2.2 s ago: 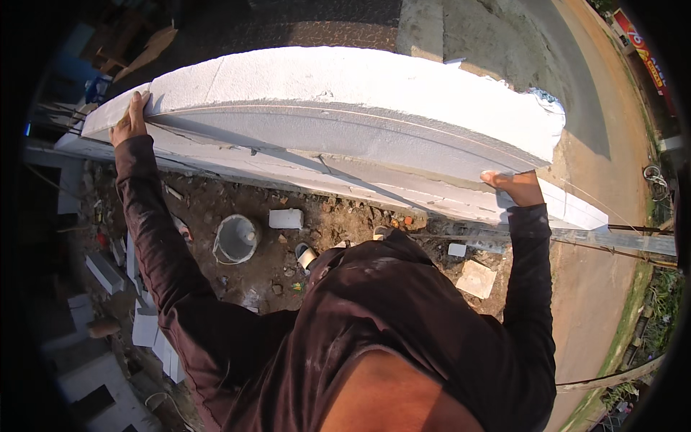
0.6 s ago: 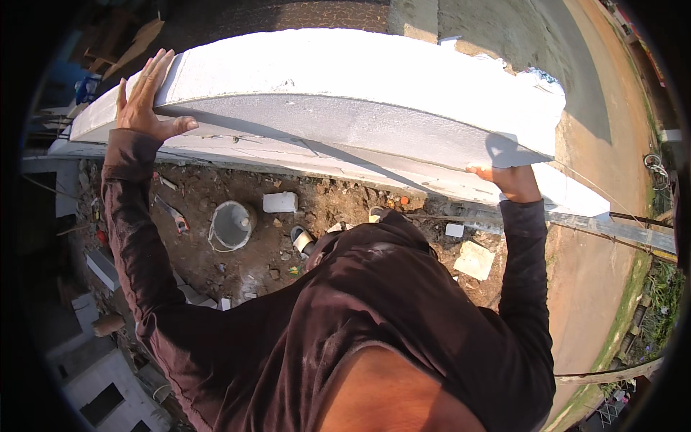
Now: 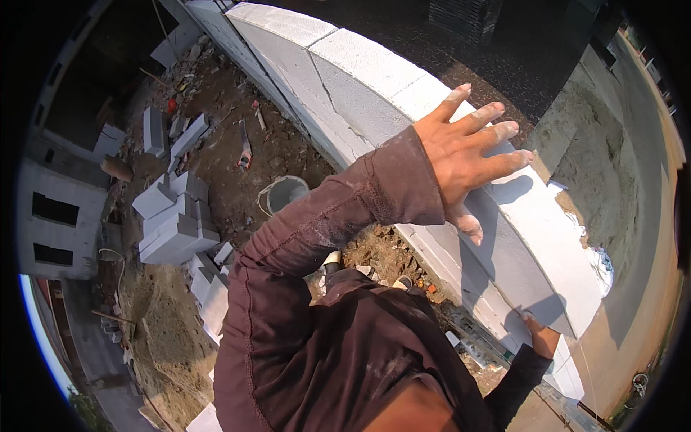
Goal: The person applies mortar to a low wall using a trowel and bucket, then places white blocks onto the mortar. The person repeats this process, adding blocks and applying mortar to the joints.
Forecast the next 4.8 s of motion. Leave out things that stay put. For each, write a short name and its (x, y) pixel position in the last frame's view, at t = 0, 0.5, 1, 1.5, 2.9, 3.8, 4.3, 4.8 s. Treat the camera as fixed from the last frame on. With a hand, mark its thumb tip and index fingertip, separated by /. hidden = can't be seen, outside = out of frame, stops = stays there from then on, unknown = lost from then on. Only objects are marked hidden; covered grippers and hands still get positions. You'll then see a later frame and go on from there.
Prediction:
large white concrete block: (513, 227) (513, 216) (482, 215) (482, 213) (499, 135) stops
small white block fragment: hidden hidden hidden hidden (530, 371) (409, 356) (416, 341) (352, 228)
left hand: (471, 230)/(519, 153) (482, 219)/(509, 146) (443, 201)/(513, 138) (464, 248)/(538, 166) (444, 175)/(511, 138) (264, 293)/(260, 291) (267, 321)/(265, 321) (256, 345)/(258, 345)
right hand: (526, 315)/(534, 309) (527, 316)/(538, 304) (520, 313)/(529, 301) (514, 311)/(536, 294) (539, 380)/(535, 368) (400, 350)/(407, 353) (409, 336)/(415, 339) (342, 231)/(350, 234)

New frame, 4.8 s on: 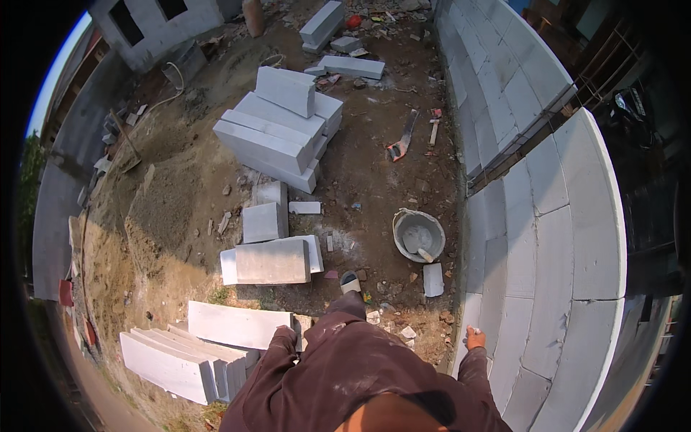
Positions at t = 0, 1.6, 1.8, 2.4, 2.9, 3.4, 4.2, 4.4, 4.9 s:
orange tape measure with yellow blade: (358, 83) (358, 83) (358, 83) (367, 78) (397, 65) (387, 139) (462, 293) (479, 329) (483, 405)
small white block fragment: (475, 330) hidden hidden hidden hidden hidden (398, 386) outside outside
left hand: (292, 336)/(290, 334) (349, 82)/(346, 85) (357, 87)/(355, 85) (368, 79)/(366, 79) (397, 62)/(396, 74) (392, 144)/(387, 150) (448, 300)/(450, 302) (469, 332)/(471, 332) (491, 409)/(486, 405)
right hand: (467, 326)/(467, 331) (437, 136)/(444, 144) (437, 151)/(441, 157) (417, 146)/(423, 161) (394, 67)/(404, 84) (385, 129)/(396, 149) (409, 380)/(406, 380) outside outside

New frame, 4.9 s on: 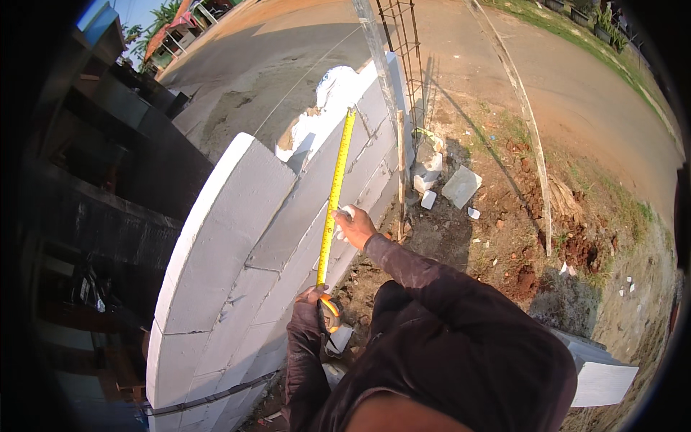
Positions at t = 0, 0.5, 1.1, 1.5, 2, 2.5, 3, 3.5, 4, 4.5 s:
orange tape measure with yellow blade: (327, 312) (321, 231) (312, 194) (302, 204) (302, 214) (302, 210) stops
small white block fragment: (345, 214) (338, 155) (364, 109) (363, 114) (367, 113) (369, 113) (361, 110) stops
left hand: (320, 290)/(327, 290) (316, 210)/(321, 215) (310, 174)/(307, 186) (300, 185)/(294, 194) (292, 192)/(292, 202) (293, 194)/(292, 205) (288, 199)/(291, 211) (285, 203)/(288, 215) (289, 201)/(291, 213) (292, 197)/(294, 210)
right hand: (336, 211)/(340, 213) (330, 157)/(334, 165) (354, 108)/(356, 116) (357, 102)/(359, 108) (359, 101)/(363, 105) (361, 103)/(364, 108) (352, 108)/(351, 114) (350, 109)/(350, 115) (352, 107)/(353, 113) (352, 104)/(354, 110)

